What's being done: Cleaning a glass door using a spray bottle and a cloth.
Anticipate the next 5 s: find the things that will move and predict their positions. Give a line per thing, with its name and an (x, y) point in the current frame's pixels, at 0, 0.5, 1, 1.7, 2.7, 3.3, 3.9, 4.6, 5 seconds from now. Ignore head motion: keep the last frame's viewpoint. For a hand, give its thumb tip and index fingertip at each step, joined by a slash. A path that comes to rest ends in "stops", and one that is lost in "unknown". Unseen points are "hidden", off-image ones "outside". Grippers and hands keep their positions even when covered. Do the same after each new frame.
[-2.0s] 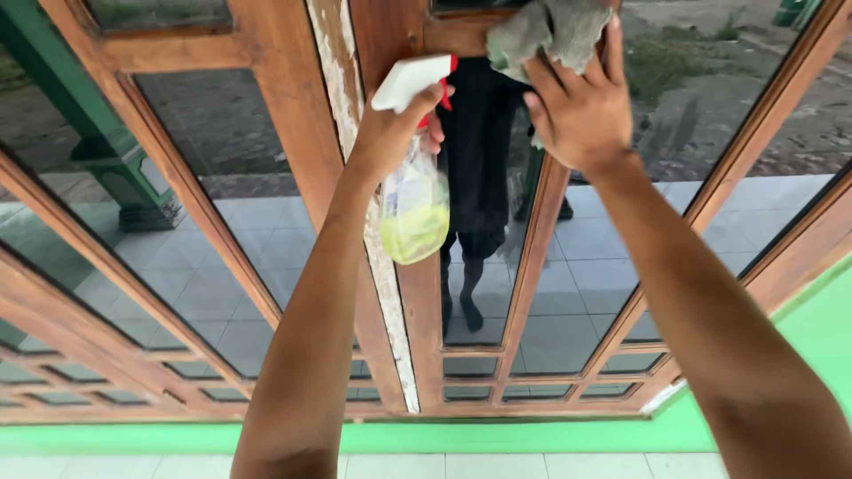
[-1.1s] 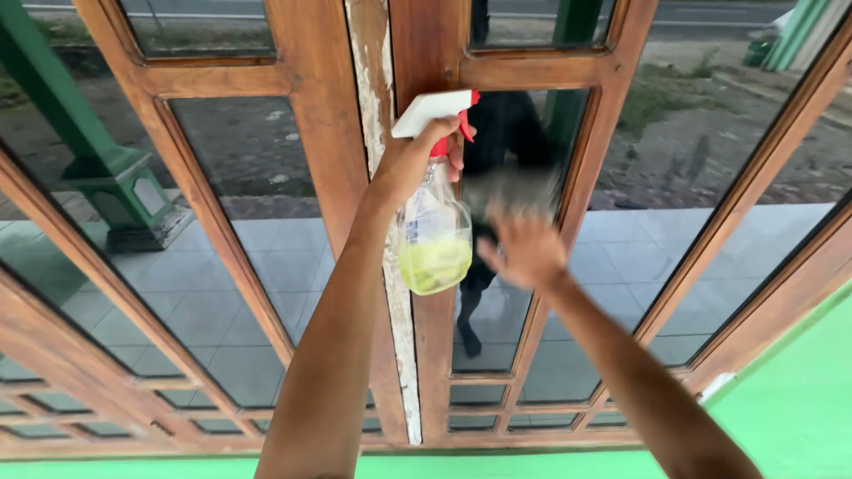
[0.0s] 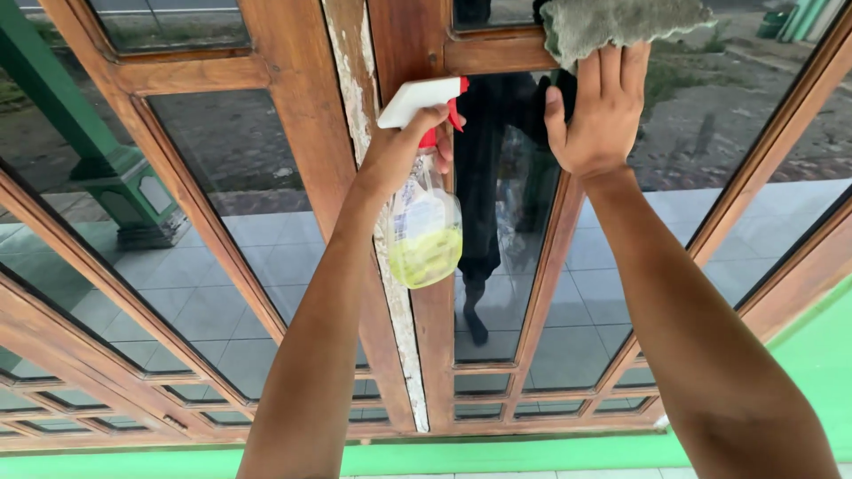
spray bottle with white and red trigger: (425, 197) (421, 198) (424, 200) (417, 204) (423, 200) (421, 203) (419, 206) (357, 251) outside
grey-green cleaning cloth: (618, 27) (615, 28) (604, 101) (582, 194) (579, 223) (503, 267) (498, 230) (488, 156) (220, 235)
left hand: (441, 106)/(456, 124) (438, 104)/(453, 123) (437, 103)/(452, 117) (433, 108)/(450, 103) (437, 107)/(455, 105) (445, 108)/(459, 111) (445, 110)/(460, 100) (374, 172)/(390, 171) outside/(13, 269)
right hand: (550, 89)/(583, 38) (544, 94)/(581, 41) (533, 156)/(569, 109) (528, 233)/(556, 193) (527, 242)/(551, 215) (479, 293)/(488, 261) (472, 264)/(476, 237) (492, 195)/(475, 177) (218, 261)/(203, 238)

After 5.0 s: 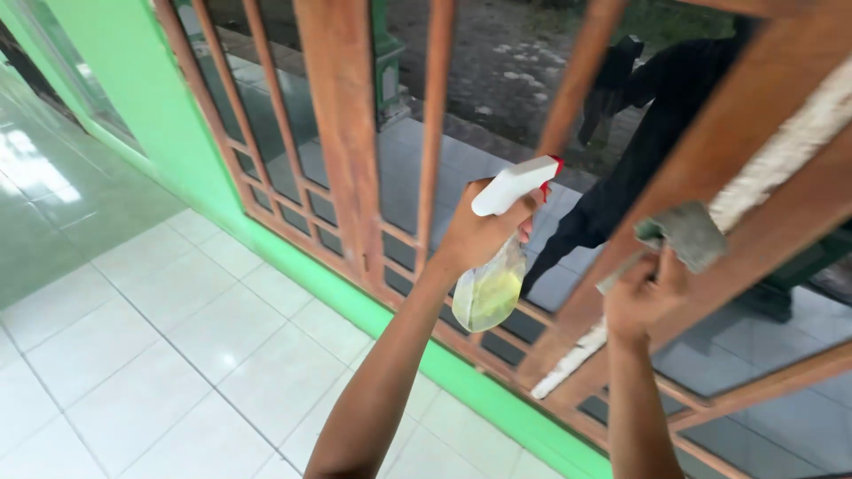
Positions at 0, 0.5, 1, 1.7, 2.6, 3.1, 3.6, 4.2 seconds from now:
spray bottle with white and red trigger: (498, 259) (330, 226) (252, 195) (243, 130) (266, 101) (264, 110) (256, 115) (248, 126)
grey-green cleaning cloth: (682, 236) (447, 173) (381, 45) outside (343, 56) outside outside outside
left hand: (531, 201)/(538, 200) (356, 180)/(370, 177) (272, 152)/(285, 151) (261, 77)/(280, 77) (278, 38)/(299, 38) (277, 53)/(297, 52) (267, 56)/(285, 55) (264, 76)/(281, 75)
right hand: (656, 256)/(656, 230) (437, 191)/(439, 176) (379, 78)/(368, 47) outside (336, 86)/(343, 52) (348, 58)/(366, 24) unknown

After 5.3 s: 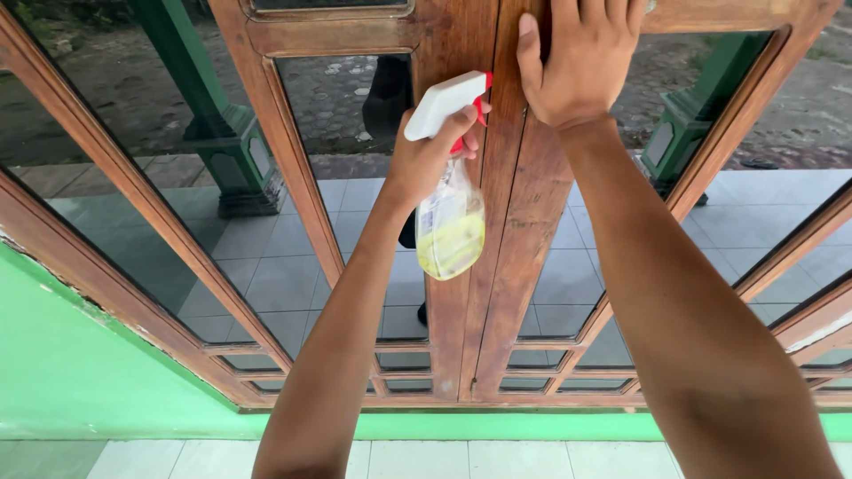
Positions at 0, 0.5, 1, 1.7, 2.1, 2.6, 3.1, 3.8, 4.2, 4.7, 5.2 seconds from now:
spray bottle with white and red trigger: (450, 192) (444, 178) (453, 172) (457, 218) (458, 224) (454, 223) (430, 236) (417, 241) (425, 248) (444, 209) (472, 179)
grey-green cleaning cloth: hidden hidden hidden (634, 19) (636, 29) (633, 32) (512, 225) (503, 52) (575, 67) (579, 31) (592, 17)
left hand: (473, 110)/(487, 105) (471, 91)/(482, 89) (479, 82)/(489, 82) (486, 146)/(495, 135) (480, 158)/(490, 162) (484, 159)/(495, 146) (449, 166)/(458, 151) (422, 177)/(434, 163) (441, 183)/(449, 165) (492, 147)/(496, 95) (522, 108)/(537, 39)

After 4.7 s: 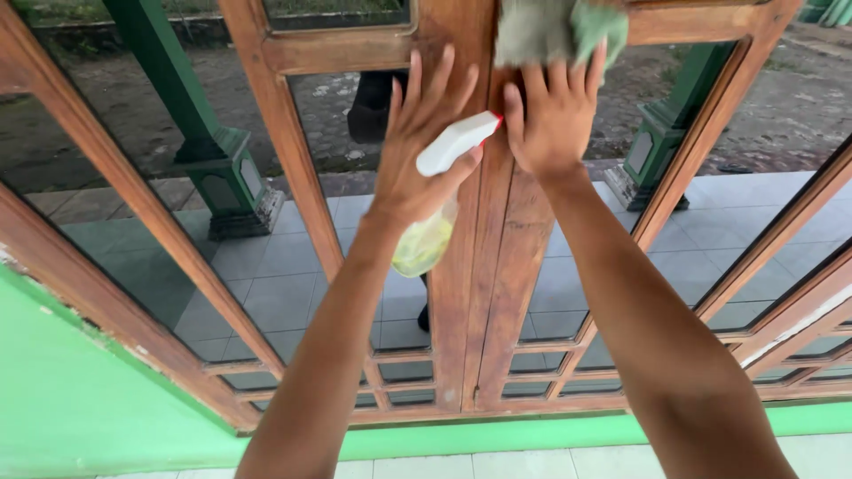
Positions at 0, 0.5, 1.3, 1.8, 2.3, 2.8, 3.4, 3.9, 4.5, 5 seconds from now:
spray bottle with white and red trigger: (431, 213) (458, 182) (513, 199) (634, 151) (676, 107) (679, 103) (645, 99) (640, 100) (625, 100) (637, 94)
grey-green cleaning cloth: (559, 33) (571, 19) (564, 66) (526, 86) (516, 79) (512, 148) (542, 65) (534, 64) outside (541, 32)
left hand: (477, 149)/(479, 97) (505, 110)/(518, 41) (561, 119)/(519, 58) (540, 148)/(490, 72) (508, 112)/(507, 57) (523, 161)/(524, 98) (562, 84)/outside (551, 79)/outside outside (551, 50)/outside
right hand: (503, 101)/(519, 77) (502, 82)/(527, 37) (480, 200)/(549, 119) (606, 144)/(634, 72) (644, 61)/outside (641, 47)/outside (637, 45)/outside (634, 41)/outside (625, 34)/outside (642, 25)/outside

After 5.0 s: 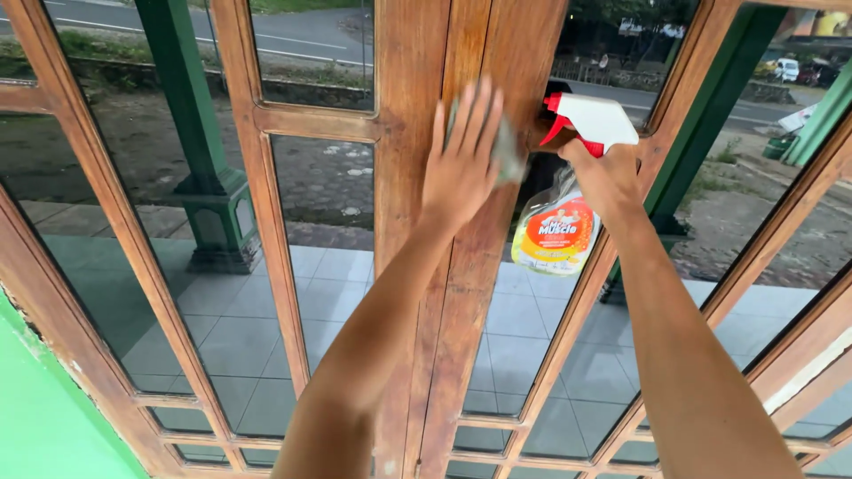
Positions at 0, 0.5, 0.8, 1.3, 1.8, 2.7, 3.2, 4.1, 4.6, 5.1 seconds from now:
spray bottle with white and red trigger: (563, 200) (577, 207) (572, 191) (574, 197) (579, 184) (582, 197) (577, 207) (515, 212) (488, 199) (451, 180)
grey-green cleaning cloth: (490, 141) (455, 168) (410, 148) (457, 223) (477, 225) (499, 82) (513, 131) (390, 117) (350, 122) (397, 140)
left hand: (499, 155)/(498, 89) (464, 174)/(459, 110) (428, 157)/(405, 102) (471, 233)/(457, 182) (487, 239)/(480, 198) (504, 121)/(485, 59) (521, 158)/(508, 102) (378, 123)/(384, 66) (342, 128)/(344, 84) (391, 159)/(395, 110)
right hand: (566, 149)/(569, 119) (581, 154)/(583, 135) (575, 145)/(574, 130) (578, 151)/(582, 130) (579, 131)/(587, 105) (579, 149)/(584, 112) (577, 152)/(584, 117) (519, 158)/(515, 128) (498, 153)/(496, 121) (453, 122)/(452, 106)

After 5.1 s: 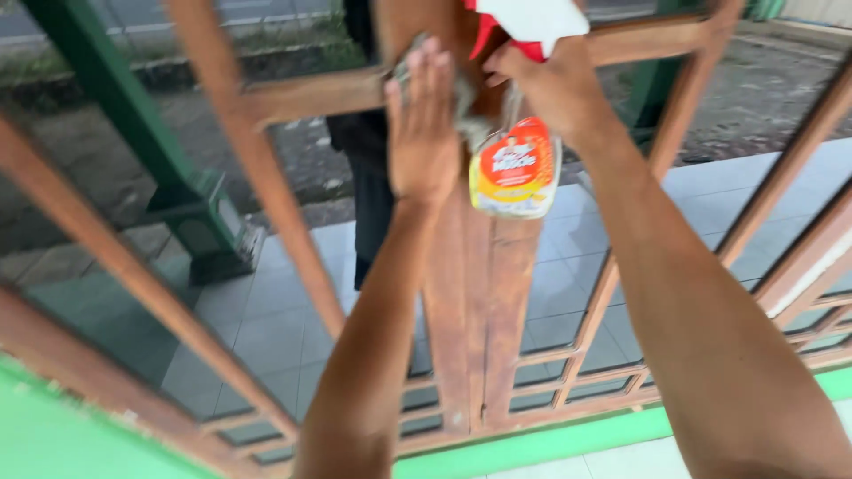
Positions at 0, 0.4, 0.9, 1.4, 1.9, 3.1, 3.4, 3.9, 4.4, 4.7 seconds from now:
spray bottle with white and red trigger: (516, 122) (541, 121) (556, 111) (563, 112) (563, 131) (547, 112) (543, 115) (545, 120) (558, 120) (561, 125)
grey-green cleaning cloth: (439, 90) (441, 101) (480, 13) outside (451, 8) (457, 128) (449, 90) (446, 119) (464, 97) (470, 146)
left hand: (435, 115)/(434, 54) (439, 120)/(436, 65) (467, 54)/outside (468, 3)/outside (448, 52)/outside (460, 146)/(449, 95) (446, 116)/(439, 63) (446, 145)/(428, 91) (467, 126)/(461, 69) (480, 162)/(468, 120)
right hand: (510, 51)/(505, 31) (528, 47)/(528, 29) (542, 42)/(541, 33) (550, 35)/(549, 27) (551, 57)/(549, 41) (536, 35)/(534, 27) (533, 41)/(535, 42) (531, 47)/(532, 46) (545, 44)/(547, 47) (549, 54)/(548, 41)

